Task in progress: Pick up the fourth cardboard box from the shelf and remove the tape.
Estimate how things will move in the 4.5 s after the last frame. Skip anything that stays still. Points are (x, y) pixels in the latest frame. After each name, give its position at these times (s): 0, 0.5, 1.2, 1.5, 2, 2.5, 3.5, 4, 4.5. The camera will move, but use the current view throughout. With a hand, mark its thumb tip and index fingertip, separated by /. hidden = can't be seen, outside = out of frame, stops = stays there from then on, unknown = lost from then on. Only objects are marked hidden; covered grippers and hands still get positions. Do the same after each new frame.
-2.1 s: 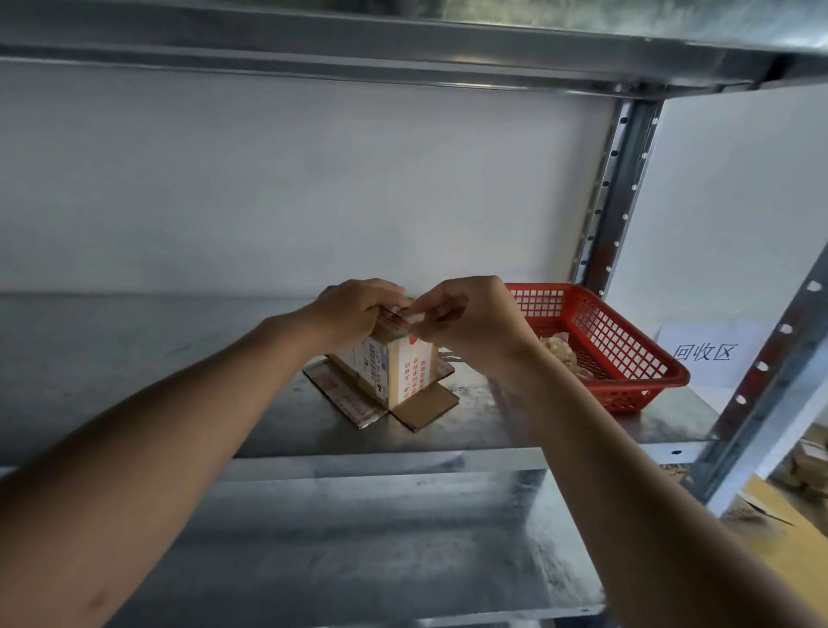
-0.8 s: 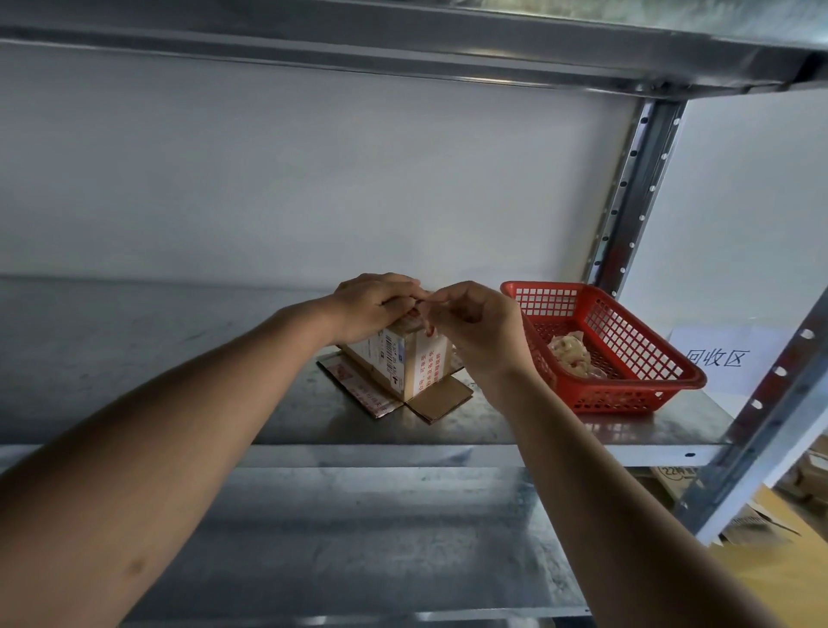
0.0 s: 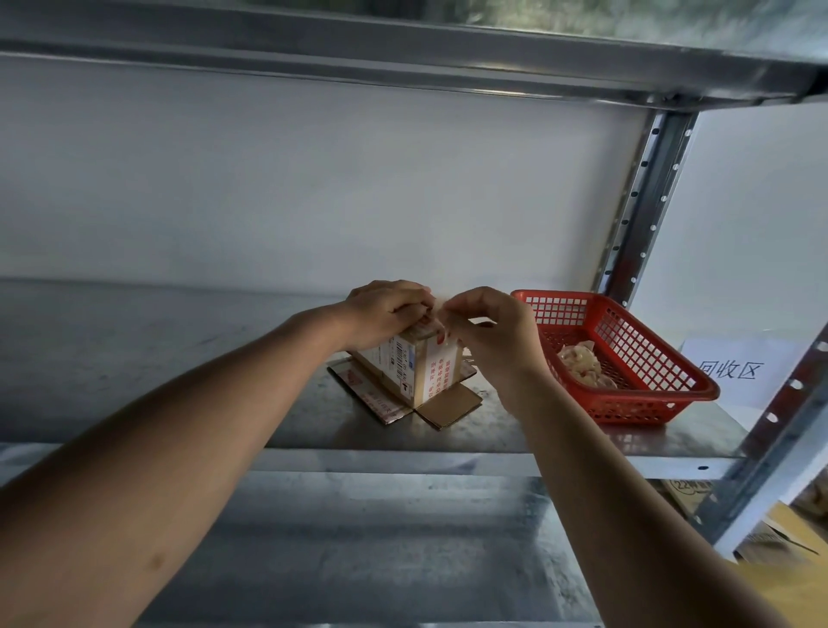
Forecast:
left hand: (421, 301)/(434, 298) (421, 300)/(441, 305) (420, 302)/(443, 308) (419, 300)/(442, 318) (419, 302)/(444, 303) stops
right hand: (445, 311)/(447, 307) (451, 308)/(443, 288) (438, 313)/(440, 313) (436, 321)/(433, 323) (424, 334)/(430, 326) (443, 333)/(432, 320) (415, 336)/(422, 330) (433, 339)/(420, 341) (438, 327)/(437, 307)

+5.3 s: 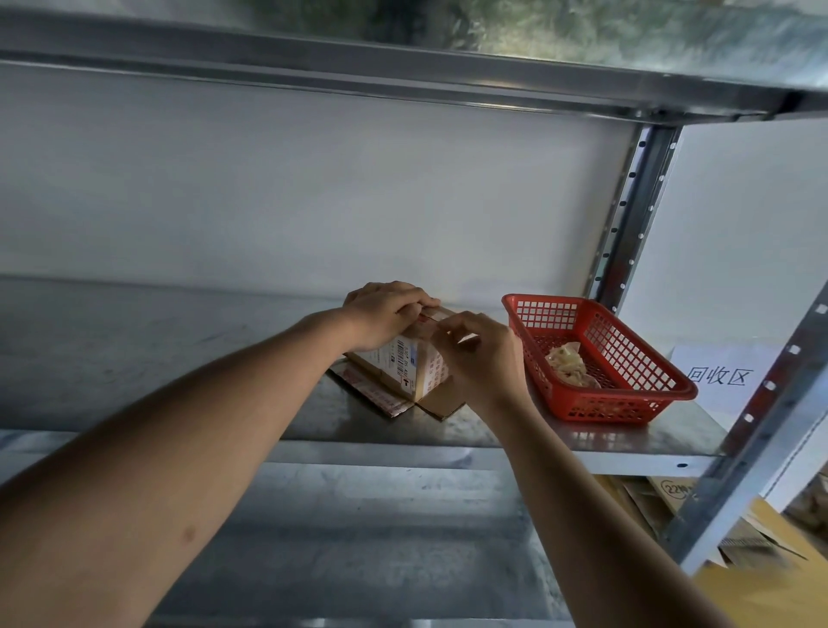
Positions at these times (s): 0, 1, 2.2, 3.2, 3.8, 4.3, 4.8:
small cardboard box: (404, 363) (405, 361) (442, 358) (377, 362) (367, 362) stops
left hand: (415, 300)/(438, 303) (416, 301)/(433, 307) (469, 306)/(472, 305) (381, 306)/(401, 311) (372, 307)/(394, 314) stops
right hand: (433, 330)/(433, 328) (459, 300)/(456, 294) (558, 338)/(564, 334) (423, 325)/(424, 320) (426, 343)/(419, 334) (422, 342)/(424, 341) (428, 340)/(416, 340)

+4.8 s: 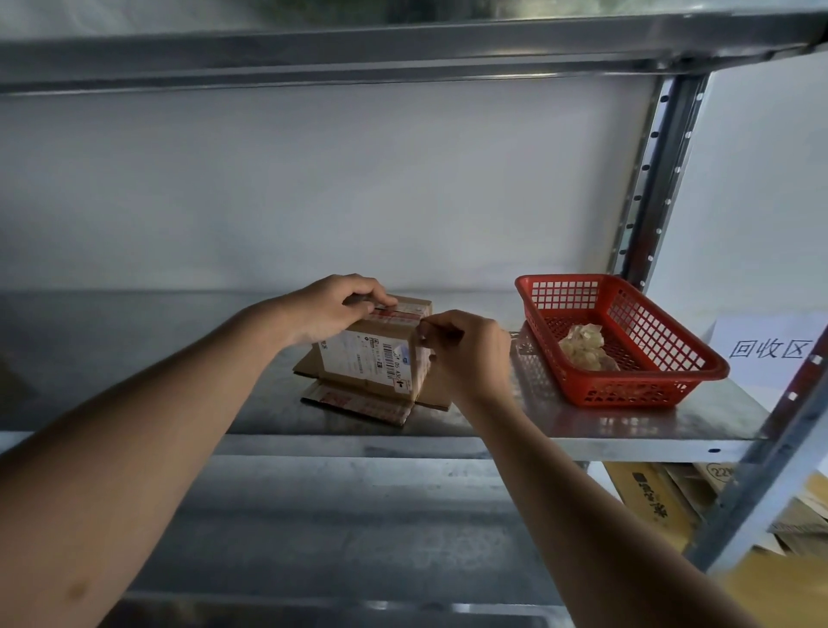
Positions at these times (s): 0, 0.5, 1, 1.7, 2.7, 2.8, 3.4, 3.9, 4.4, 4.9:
small cardboard box: (373, 355) (373, 355) (372, 355) (373, 356) (377, 355) (377, 355) (377, 359) (384, 364) (366, 363) (344, 369)
strip of clear packing tape: hidden hidden hidden hidden hidden hidden hidden (417, 321) (402, 317) (354, 319)
left hand: (371, 301)/(396, 305) (372, 302)/(398, 304) (374, 302)/(397, 304) (375, 305)/(397, 304) (375, 301)/(396, 307) (387, 306)/(399, 308) (431, 317)/(433, 305) (413, 328)/(432, 313) (396, 332)/(415, 309) (355, 344)/(384, 290)
right hand: (432, 330)/(420, 331) (427, 327)/(424, 330) (434, 331)/(422, 328) (424, 329)/(428, 326) (438, 325)/(440, 326) (431, 323)/(433, 317) (445, 327)/(452, 336) (427, 318)/(420, 322) (413, 317)/(415, 324) (367, 321)/(346, 317)

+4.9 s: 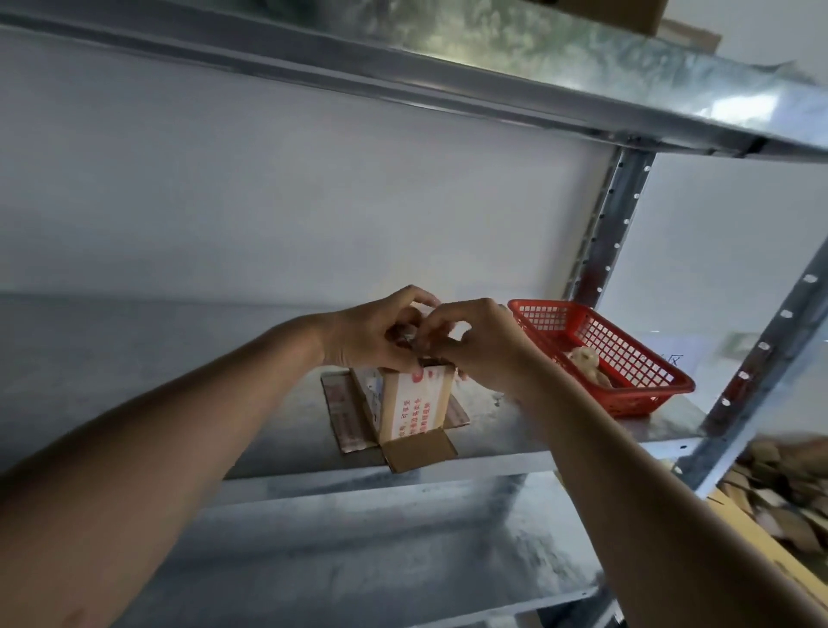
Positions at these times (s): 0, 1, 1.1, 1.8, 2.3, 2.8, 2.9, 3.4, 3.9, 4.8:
small cardboard box: (401, 395) (398, 402) (398, 402) (364, 393) (367, 391) (368, 392) (367, 395) (365, 393) (369, 391) (375, 389)
strip of clear packing tape: (419, 343) hidden hidden (369, 316) (373, 319) (369, 340) (366, 339) (377, 326) (390, 310) (422, 303)
left hand: (420, 370)/(436, 314) (428, 366)/(437, 327) (429, 367)/(442, 314) (406, 362)/(367, 317) (381, 378)/(367, 325) (387, 374)/(381, 321) (387, 377)/(379, 323) (396, 356)/(363, 312) (392, 350)/(377, 309) (388, 353)/(380, 310)
right hand: (426, 345)/(418, 342) (408, 333)/(402, 337) (412, 326)/(403, 330) (380, 318)/(380, 322) (382, 300)/(375, 307) (366, 346)/(364, 332) (364, 335)/(366, 329) (378, 301)/(382, 309) (400, 279)/(423, 274) (427, 297)/(429, 289)

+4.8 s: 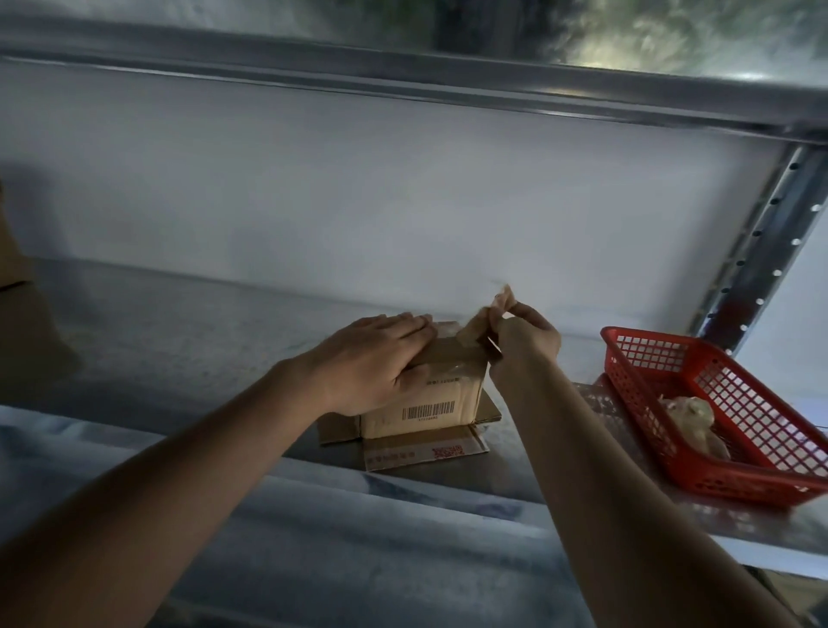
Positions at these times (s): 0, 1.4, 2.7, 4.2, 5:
small cardboard box: (417, 399) (423, 389) (412, 379) stops
strip of clear packing tape: (484, 317) (480, 337) (471, 333) (452, 324) (453, 329)
left hand: (432, 364)/(436, 320) (455, 358)/(474, 331) (444, 348)/(459, 320) (446, 349)/(464, 325) (444, 348)/(461, 328)
right hand: (490, 311)/(493, 303) (488, 347)/(488, 337) (470, 331)/(487, 297) (456, 330)/(455, 325) (456, 322)/(469, 349)

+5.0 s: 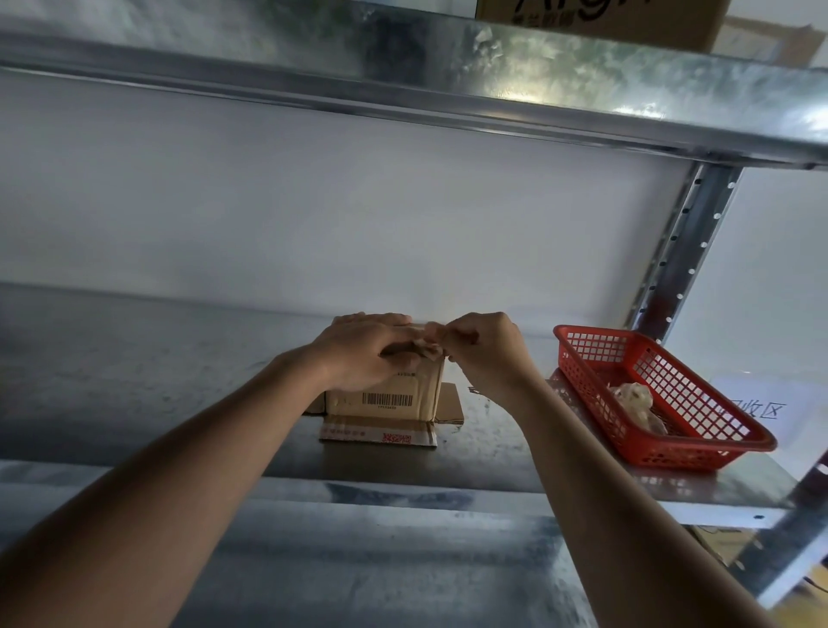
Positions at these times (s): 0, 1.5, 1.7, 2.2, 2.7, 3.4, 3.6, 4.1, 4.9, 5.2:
small cardboard box: (384, 387) (525, 404) (534, 404) (536, 405) (536, 411) (501, 408) (493, 407) (496, 402) (494, 391) (476, 360)
strip of clear packing tape: (424, 335) (627, 374) (625, 405) (622, 403) hidden hidden hidden hidden hidden hidden
left hand: (417, 355)/(430, 334) (565, 373)/(569, 349) (568, 371)/(569, 340) (578, 375)/(570, 340) (561, 387)/(545, 352) (493, 387)/(486, 356) (471, 383)/(466, 363) (476, 394)/(459, 397) (460, 390)/(422, 359) (422, 348)/(383, 329)
right hand: (428, 329)/(441, 354) (629, 363)/(641, 343) (624, 398)/(635, 396) (613, 381)/(616, 372) (575, 368)/(564, 357) (525, 385)/(541, 353) (539, 309)/(529, 350) (531, 325)/(510, 304) (526, 322)/(515, 328) (533, 319)/(516, 305)

